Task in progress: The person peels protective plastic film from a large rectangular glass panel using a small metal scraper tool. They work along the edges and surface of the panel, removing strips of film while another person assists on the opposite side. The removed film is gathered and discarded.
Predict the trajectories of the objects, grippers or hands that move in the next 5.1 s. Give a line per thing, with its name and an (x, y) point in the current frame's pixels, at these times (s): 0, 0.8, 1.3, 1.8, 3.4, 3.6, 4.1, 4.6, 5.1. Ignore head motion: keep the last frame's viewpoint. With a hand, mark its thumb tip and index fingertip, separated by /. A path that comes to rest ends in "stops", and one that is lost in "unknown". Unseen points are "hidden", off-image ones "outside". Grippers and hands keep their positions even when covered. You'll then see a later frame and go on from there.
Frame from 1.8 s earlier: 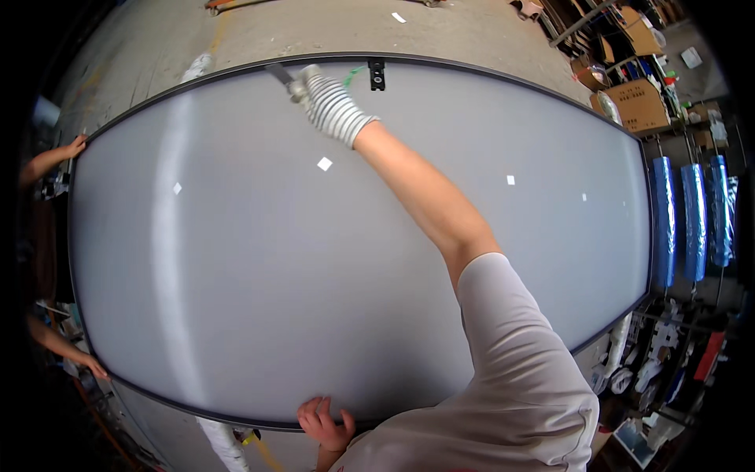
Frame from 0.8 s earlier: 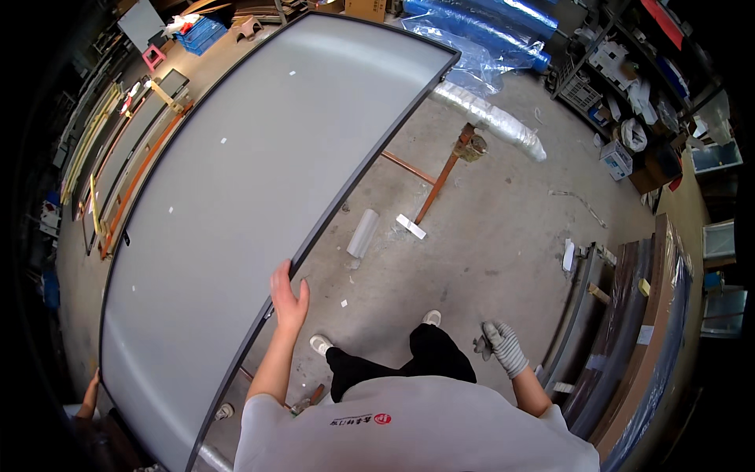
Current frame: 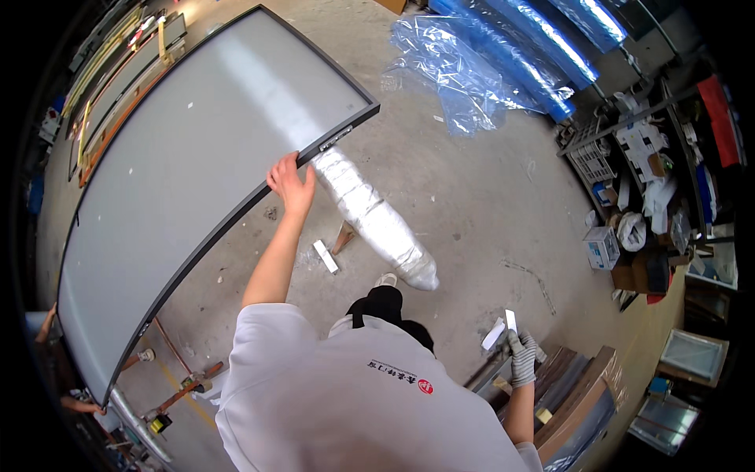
large dark-framed glass panel: (153, 198) (153, 198) (153, 198) (153, 198) (120, 145) (113, 135) (143, 93) (123, 154) (221, 385)
small metal scraper with green strap: (511, 324) (465, 59) (345, 18) (241, 31) outside hidden hidden hidden (328, 89)
left hand: (309, 167)/(296, 152) (383, 149)/(372, 146) (359, 146)/(369, 136) (380, 126)/(357, 123) (336, 74)/(335, 78) (335, 72)/(335, 75) (346, 68)/(344, 54) unknown
right hand: (511, 329)/(507, 335) (468, 64)/(468, 68) (347, 22)/(350, 27) (243, 34)/(248, 34) outside outside unknown

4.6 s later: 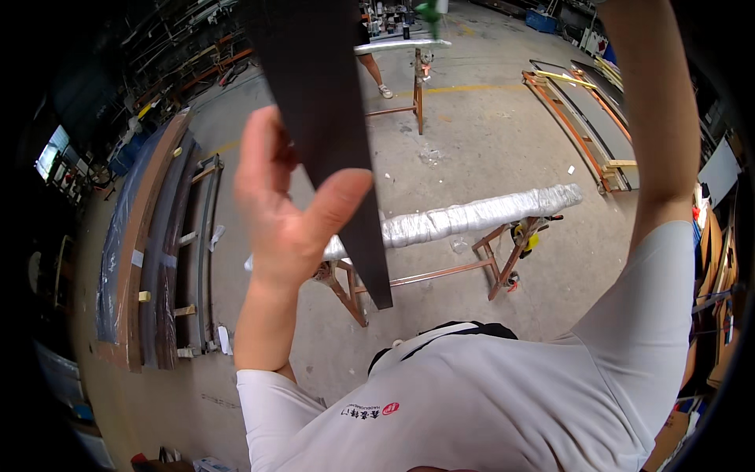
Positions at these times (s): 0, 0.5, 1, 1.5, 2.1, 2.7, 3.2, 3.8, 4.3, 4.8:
large dark-framed glass panel: (324, 94) (236, 129) (275, 124) (333, 137) (402, 149) (417, 195) stops
small metal scraper with green strap: hidden (412, 278) (404, 300) (505, 289) (563, 266) (588, 327) (586, 280) (559, 288) (559, 287) (552, 277)
left hand: (374, 179)/(312, 109) (106, 245)/(101, 249) (179, 321)/(181, 320) (283, 340)/(282, 342) (374, 344)/(375, 345) (437, 334)/(434, 331) (512, 302)/(508, 298) (551, 285)/(551, 278) (544, 289)/(543, 283) (542, 290)/(539, 283)

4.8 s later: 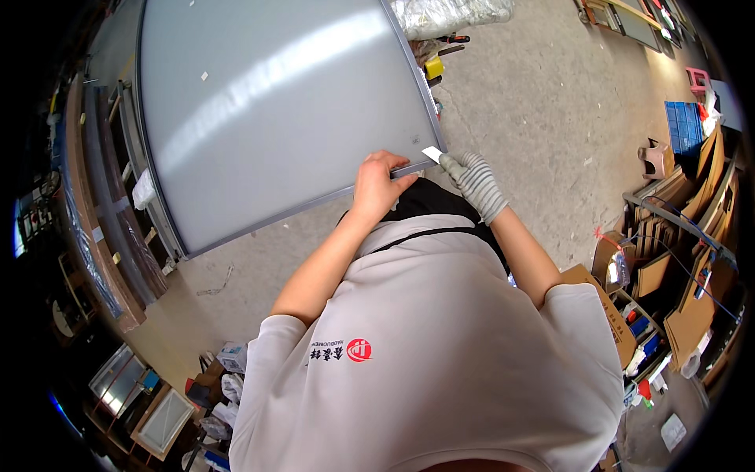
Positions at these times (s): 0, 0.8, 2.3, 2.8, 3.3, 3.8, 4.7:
small metal scraper with green strap: (434, 155) (427, 124) (471, 179) (509, 154) (502, 144) (498, 155) (495, 143)
clear plastic film strips: (410, 169) (87, 317) (326, 166) (362, 168) (336, 158) (357, 161) (244, 59)
right hand: (442, 158)/(438, 170) (432, 128)/(435, 146) (471, 187)/(467, 201) (508, 155)/(503, 165) (506, 149)/(500, 159) (499, 162)/(494, 171) (496, 152)/(492, 159)

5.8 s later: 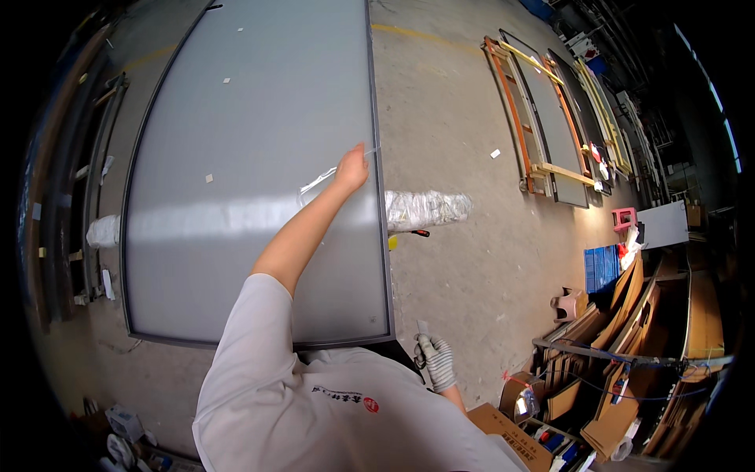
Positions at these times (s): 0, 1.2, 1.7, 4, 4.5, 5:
small metal scraper with green strap: (423, 330) (527, 212) (509, 147) (366, 37) stops
clear plastic film strips: (324, 179) (360, 70) outside (344, 55) stops
left hand: (366, 161)/(361, 148) (361, 46)/(350, 52) outside (359, 36)/(360, 41) stops
right hand: (420, 337)/(414, 339) (530, 215)/(524, 220) (512, 150)/(510, 155) (371, 29)/(366, 34) stops

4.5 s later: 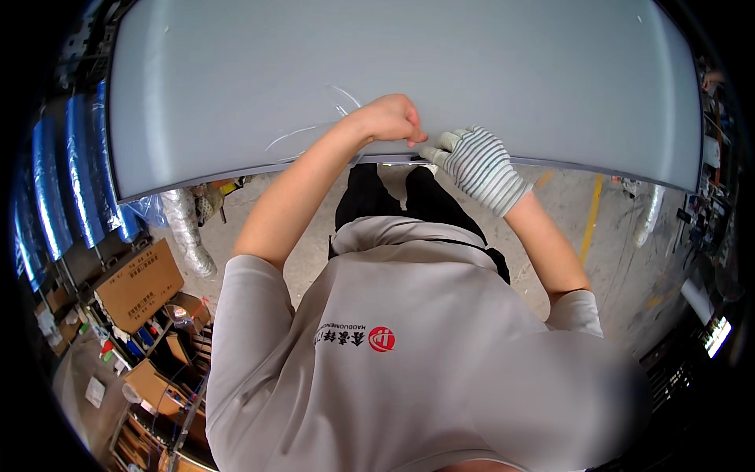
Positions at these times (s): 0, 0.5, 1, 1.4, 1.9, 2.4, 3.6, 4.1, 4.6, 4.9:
small metal scraper with green strap: (418, 150) (417, 149) (484, 154) (503, 197) (568, 183) (702, 257) (599, 224) (665, 200) hidden (703, 94)
clear plastic film strips: (344, 112) (342, 115) (386, 104) (520, 65) (474, 188) (569, 188) (611, 166) (724, 155) hidden hidden
left hand: (427, 139)/(408, 143) (423, 138)/(408, 143) (476, 128)/(456, 133) (558, 84)/(538, 93) (485, 178)/(485, 172) (525, 214)/(543, 197) (650, 132)/(646, 145) unknown
right hand: (447, 159)/(432, 151) (439, 156)/(430, 149) (507, 171)/(495, 159) (492, 217)/(497, 204) (563, 177)/(542, 170) (693, 229)/(680, 238) (599, 216)/(583, 215) (666, 194)/(655, 180) unknown

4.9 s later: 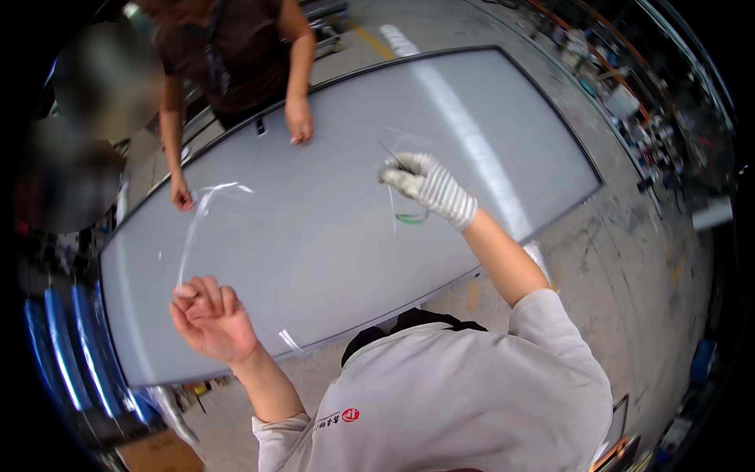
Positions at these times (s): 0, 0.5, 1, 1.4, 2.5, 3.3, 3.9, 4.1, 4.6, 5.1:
small metal scraper with green strap: (393, 156) (318, 310) hidden hidden (336, 272) (375, 294) (332, 304) (337, 317) (366, 312) (378, 303)
clear plastic film strips: (218, 195) (296, 316) (373, 219) (402, 159) (313, 307) (330, 293) (313, 315) (316, 327) (313, 355) hidden
left hand: (174, 303)/(195, 297) (286, 351)/(282, 316) (310, 373)/(288, 340) (329, 363)/(330, 364) (305, 409)/(311, 406) (286, 318)/(263, 302) (306, 338)/(290, 300) (324, 341)/(296, 317) (313, 358)/(301, 346) (342, 374)/(350, 382)
right hand: (384, 174)/(382, 176) (317, 329)/(313, 319) (418, 239)/(440, 262) (442, 184)/(463, 206) (346, 268)/(359, 274) (384, 288)/(393, 295) (334, 321)/(340, 320) (337, 341)/(342, 333) (369, 319)/(366, 302) (388, 305)/(383, 296)

